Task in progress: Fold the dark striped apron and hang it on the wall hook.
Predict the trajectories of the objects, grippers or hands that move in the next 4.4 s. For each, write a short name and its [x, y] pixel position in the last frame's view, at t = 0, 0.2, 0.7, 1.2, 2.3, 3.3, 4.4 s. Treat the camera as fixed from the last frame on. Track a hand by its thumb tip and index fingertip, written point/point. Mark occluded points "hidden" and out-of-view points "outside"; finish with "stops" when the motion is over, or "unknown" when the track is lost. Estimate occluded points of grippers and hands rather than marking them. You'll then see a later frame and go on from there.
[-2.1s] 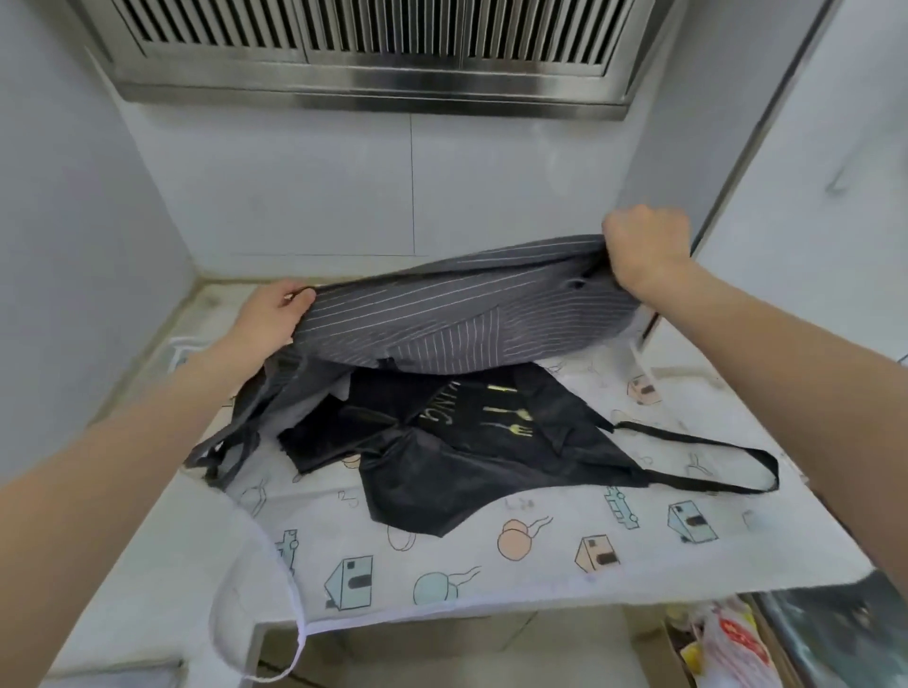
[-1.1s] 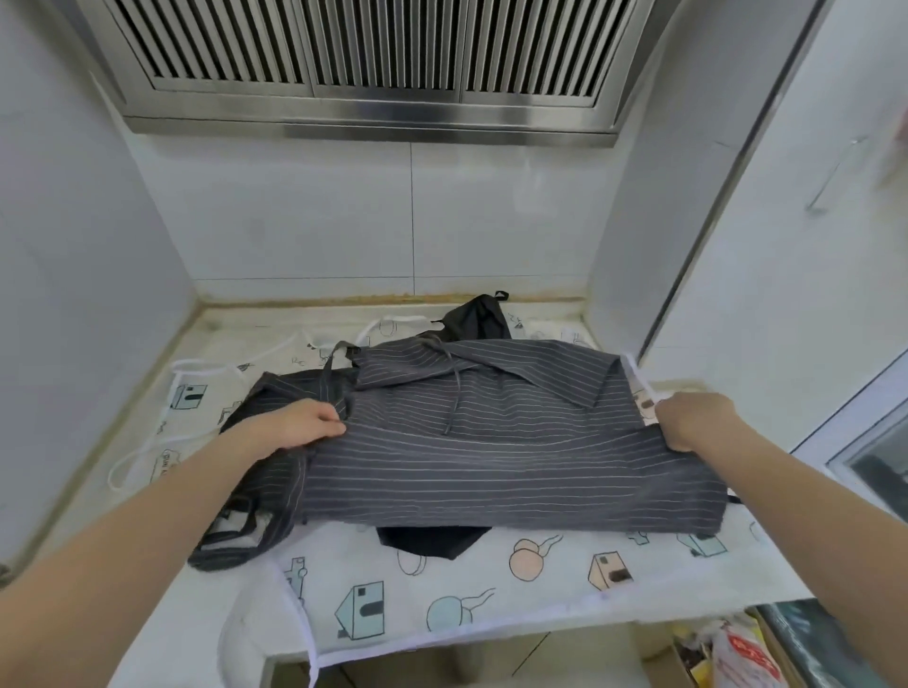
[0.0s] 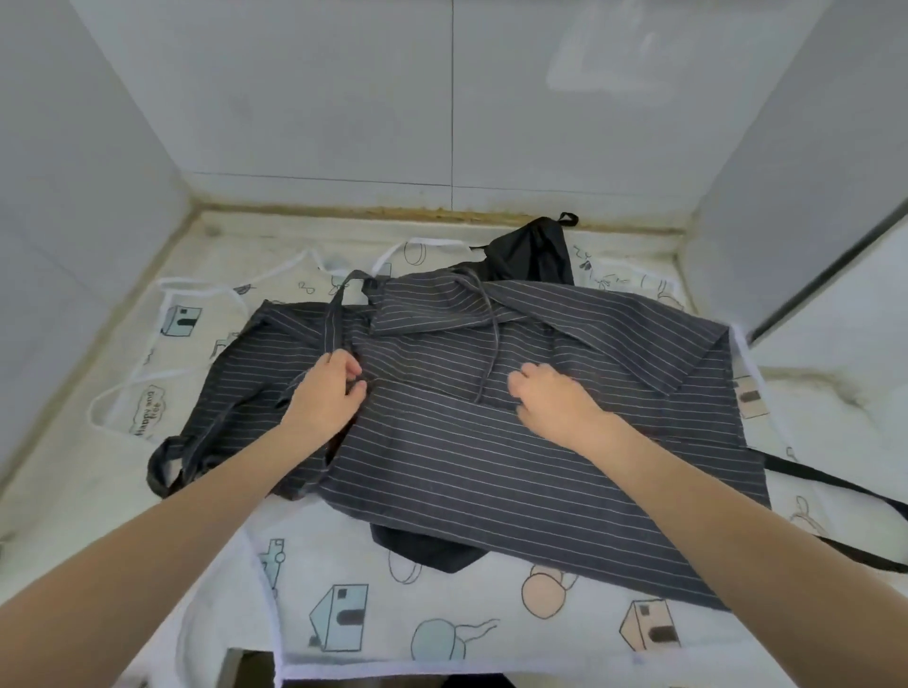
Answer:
dark gray striped apron: [482, 426] [477, 410] [484, 417] [472, 416] [459, 414] [482, 410] [466, 431]
left hand: [363, 376]/[358, 369] [336, 425]/[324, 398] [213, 367]/[218, 368] [179, 395]/[177, 341] [415, 329]/[421, 308] [500, 266]/[495, 272] [404, 374]/[415, 368]
right hand: [519, 405]/[509, 380] [400, 489]/[368, 416] [391, 506]/[359, 418] [402, 496]/[360, 421] [471, 357]/[458, 333] [571, 304]/[572, 299] [704, 404]/[681, 386]

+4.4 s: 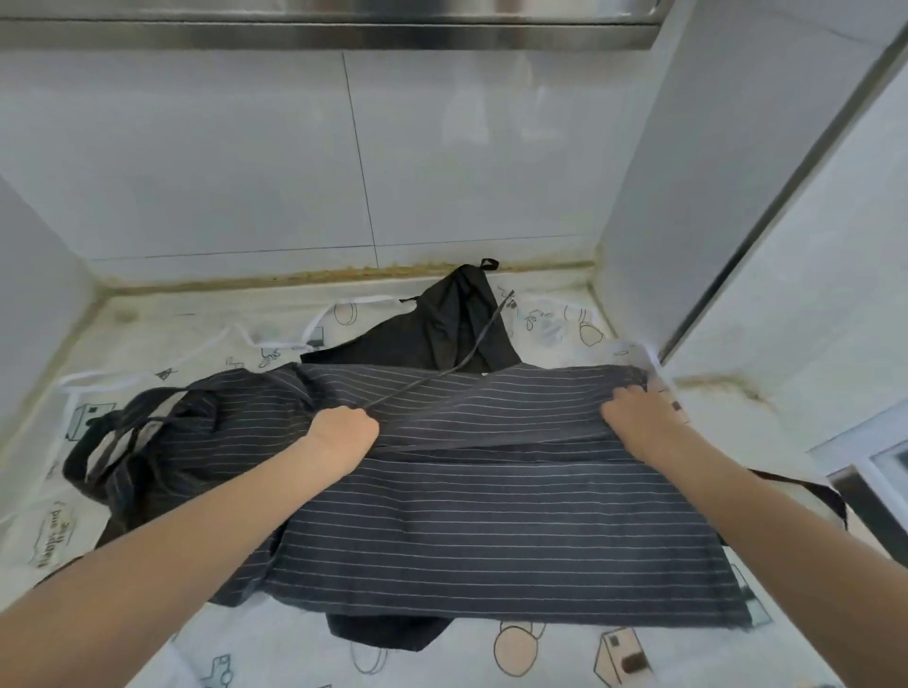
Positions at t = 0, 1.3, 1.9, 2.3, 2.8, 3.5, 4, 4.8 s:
dark gray striped apron: [418, 489] [431, 472] [428, 486] [412, 484] [397, 477] [398, 484] [400, 486] [391, 479]
left hand: [349, 440]/[360, 431] [465, 363]/[465, 370] [515, 456]/[532, 417] [345, 425]/[337, 391] [283, 433]/[263, 403] [341, 446]/[356, 413] [311, 482]/[302, 463] [188, 524]/[187, 500]
right hand: [635, 424]/[614, 409] [657, 388]/[658, 371] [571, 462]/[564, 389] [565, 437]/[550, 389] [393, 442]/[378, 418] [561, 454]/[553, 445] [340, 458]/[326, 438] [307, 539]/[317, 450]

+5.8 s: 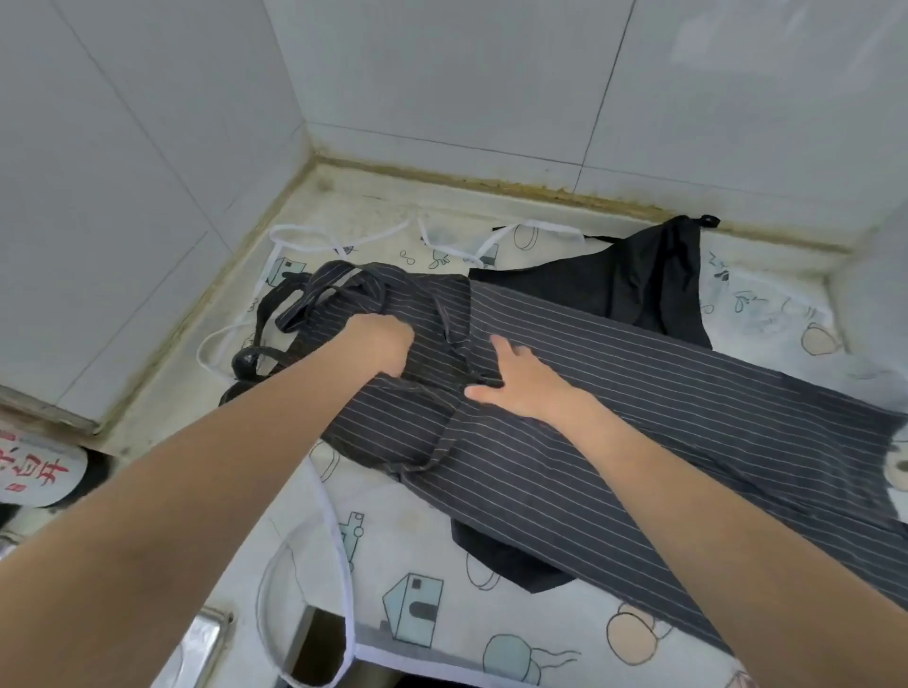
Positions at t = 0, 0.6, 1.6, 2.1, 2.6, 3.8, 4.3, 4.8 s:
dark gray striped apron: [532, 426] [546, 428] [578, 484] [544, 487] [547, 486] [583, 503] [636, 546] [545, 486]
left hand: [392, 362]/[394, 347] [554, 346]/[573, 293] [517, 411]/[515, 409] [480, 508]/[484, 494] [482, 529]/[484, 517] outside/[835, 602] outside/[838, 591] [643, 567]/[648, 572]
right hand: [465, 391]/[492, 337] [718, 424]/[727, 345] outside/[898, 509] [832, 682]/[805, 636] [800, 678]/[798, 627] [850, 587]/[852, 522] [831, 535]/[809, 539] [721, 496]/[705, 473]

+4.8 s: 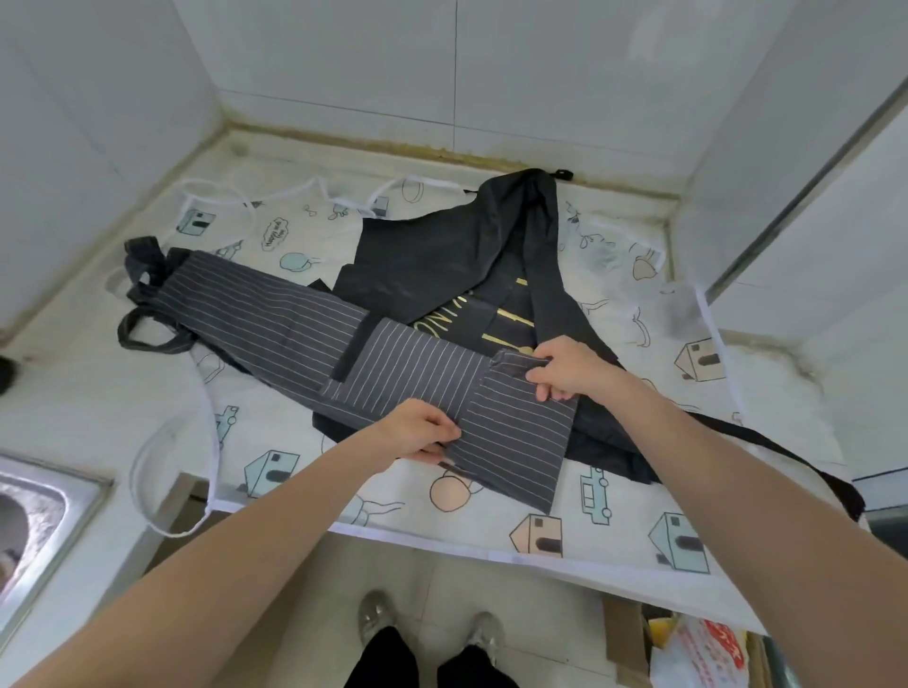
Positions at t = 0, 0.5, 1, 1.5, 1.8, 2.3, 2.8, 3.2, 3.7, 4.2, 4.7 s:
dark gray striped apron: [376, 369] [383, 374] [387, 369] [399, 371] [403, 374] [368, 360] [357, 362] [357, 364] [358, 364] [332, 348] [317, 359]
left hand: [457, 431]/[461, 435] [467, 450]/[456, 466] [489, 450]/[489, 452] [502, 457]/[487, 446] [489, 466]/[490, 463] [468, 444]/[458, 461] [422, 414]/[411, 378] [455, 442]/[432, 395] [442, 447]/[420, 411] [383, 432]/[383, 440] [325, 401]/[298, 362]
right hand: [525, 374]/[524, 364] [519, 362]/[536, 383] [529, 368]/[561, 388] [566, 391]/[523, 362] [590, 404]/[522, 390] [472, 347]/[500, 350] [446, 355]/[458, 348] [449, 356]/[458, 343] [511, 393]/[449, 355] [418, 327]/[428, 331] [385, 334]/[398, 330]

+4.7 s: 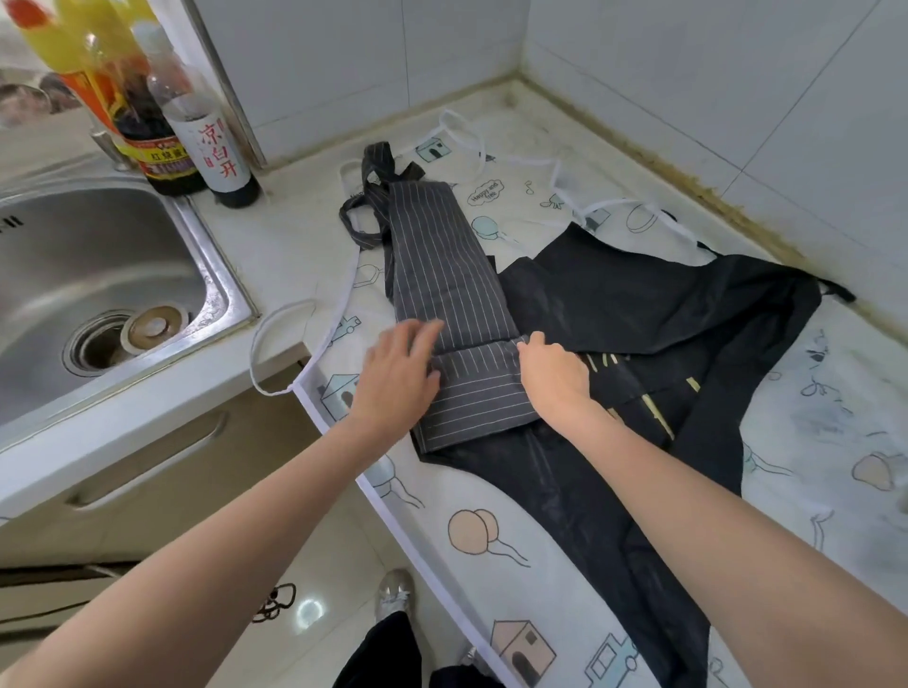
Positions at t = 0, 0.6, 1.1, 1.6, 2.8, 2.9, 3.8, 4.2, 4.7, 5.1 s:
dark gray striped apron: [451, 323] [453, 326] [438, 279] [440, 284] [516, 324] [518, 346] [523, 358] [523, 354] [539, 331] [546, 334]
left hand: [433, 364]/[434, 316] [434, 375]/[437, 352] [383, 293]/[415, 339] [408, 319]/[388, 346] [584, 162]/[589, 171] [593, 172]/[599, 179] [464, 340]/[511, 354] [429, 379]/[486, 351] [494, 308]/[496, 312] [486, 361]/[552, 317]
right hand: [524, 339]/[537, 343] [539, 419]/[499, 348] [492, 291]/[508, 295] [480, 270]/[509, 289] [542, 358]/[572, 371] [544, 385]/[571, 400] [559, 457]/[542, 381] [550, 436]/[562, 406] [550, 356]/[581, 365] [534, 395]/[565, 331]

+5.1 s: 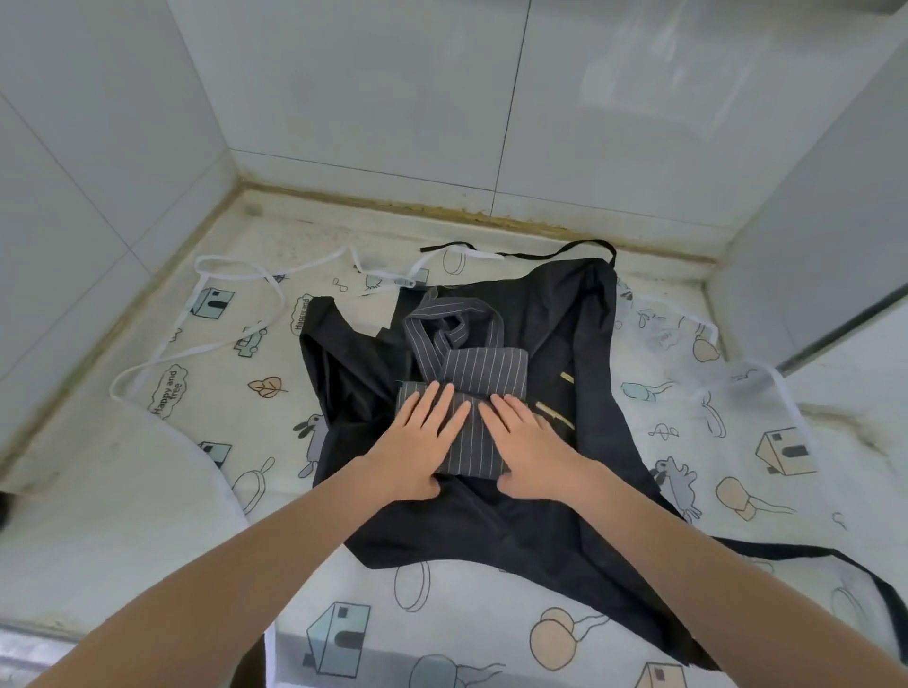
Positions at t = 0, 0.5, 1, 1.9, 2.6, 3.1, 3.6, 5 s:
dark gray striped apron: [468, 409] [482, 395] [481, 437] [511, 428] [523, 414] [574, 381] [577, 334] [538, 324]
left hand: [436, 469]/[463, 392] [462, 390]/[466, 370] [460, 372]/[461, 336] [464, 329]/[449, 347] [442, 194]/[451, 194] [473, 201]/[463, 271] [445, 277]/[377, 312] [557, 258]/[532, 225]
right hand: [499, 466]/[481, 395] [515, 398]/[508, 389] [495, 449]/[503, 425] [552, 453]/[520, 400] [575, 397]/[524, 380] [613, 410]/[582, 355] [621, 324]/[619, 310] [792, 142]/[609, 197]

